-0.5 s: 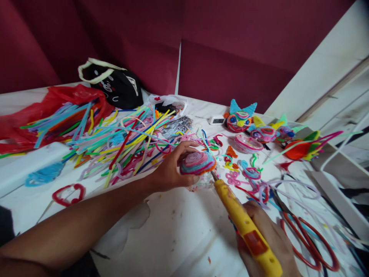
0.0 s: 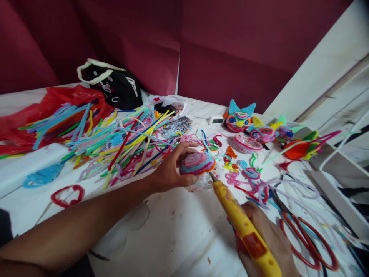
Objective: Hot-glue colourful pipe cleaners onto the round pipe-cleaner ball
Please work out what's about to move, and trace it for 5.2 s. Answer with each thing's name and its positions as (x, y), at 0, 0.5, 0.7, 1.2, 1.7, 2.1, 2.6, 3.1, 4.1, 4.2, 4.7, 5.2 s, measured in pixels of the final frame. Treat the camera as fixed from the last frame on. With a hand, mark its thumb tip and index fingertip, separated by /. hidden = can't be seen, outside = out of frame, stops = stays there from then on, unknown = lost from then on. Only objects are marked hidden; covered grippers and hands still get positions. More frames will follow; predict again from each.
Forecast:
round multicoloured pipe-cleaner ball: (197, 163) (197, 163) (195, 158) (184, 145) (184, 145) (180, 142) (177, 140) (181, 145) (188, 153) (190, 156) (192, 161) (193, 163)
yellow hot glue gun: hidden (247, 222) (244, 226) (201, 217) (198, 220) stops
short red pipe cleaner: hidden hidden hidden hidden hidden hidden hidden hidden (221, 142) (219, 154) (208, 177) (208, 174)
left hand: (199, 182)/(198, 149) (197, 181)/(197, 148) (194, 171)/(193, 142) (187, 156)/(180, 131) (188, 156)/(181, 131) (185, 152)/(178, 129) (182, 148)/(174, 126) (186, 154)/(179, 133) (192, 165)/(188, 140) (194, 168)/(190, 142) (197, 177)/(195, 147) (197, 179)/(197, 148)

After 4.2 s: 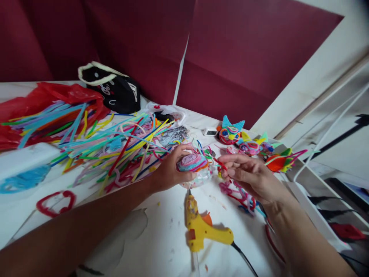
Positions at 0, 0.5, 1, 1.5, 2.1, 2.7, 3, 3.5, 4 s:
round multicoloured pipe-cleaner ball: (193, 164) (195, 169) (196, 171) (196, 171) (197, 173) (197, 175) (198, 176) (196, 176) (194, 173)
short red pipe cleaner: (220, 164) (212, 183) (211, 181) (210, 180) (212, 184) (212, 187) (213, 188) (214, 191) (209, 186)
left hand: (196, 176)/(193, 151) (199, 184)/(198, 156) (199, 186)/(199, 157) (199, 187)/(199, 157) (199, 189)/(200, 158) (197, 193)/(202, 160) (197, 194)/(203, 161) (202, 195)/(202, 160) (196, 188)/(200, 156)
right hand: (227, 171)/(220, 159) (217, 185)/(215, 180) (217, 180)/(216, 178) (212, 183)/(211, 181) (211, 186)/(210, 186) (212, 187)/(212, 191) (211, 188)/(211, 192) (208, 192)/(208, 197) (210, 186)/(211, 189)

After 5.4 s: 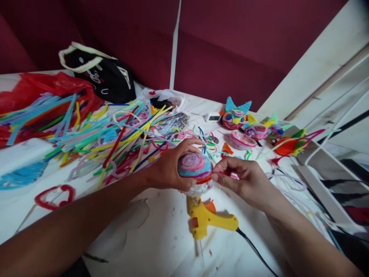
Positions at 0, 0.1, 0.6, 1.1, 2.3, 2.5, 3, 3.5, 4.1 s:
round multicoloured pipe-cleaner ball: (194, 167) (194, 167) (193, 165) (194, 163) (194, 160) (193, 159) (194, 161) (185, 150) (183, 148)
short red pipe cleaner: (209, 178) (209, 179) (208, 176) (211, 168) (212, 165) (211, 165) (208, 168) (201, 155) (199, 153)
left hand: (193, 184)/(203, 145) (193, 186)/(204, 145) (194, 184)/(202, 147) (196, 183)/(202, 144) (201, 175)/(200, 150) (197, 175)/(200, 150) (195, 177)/(202, 152) (189, 164)/(192, 141) (189, 162)/(190, 140)
right hand: (211, 177)/(214, 176) (210, 180)/(215, 175) (209, 180)/(216, 162) (210, 171)/(213, 152) (209, 170)/(216, 159) (209, 170)/(214, 164) (207, 174)/(210, 166) (218, 189)/(215, 186) (214, 230)/(200, 203)

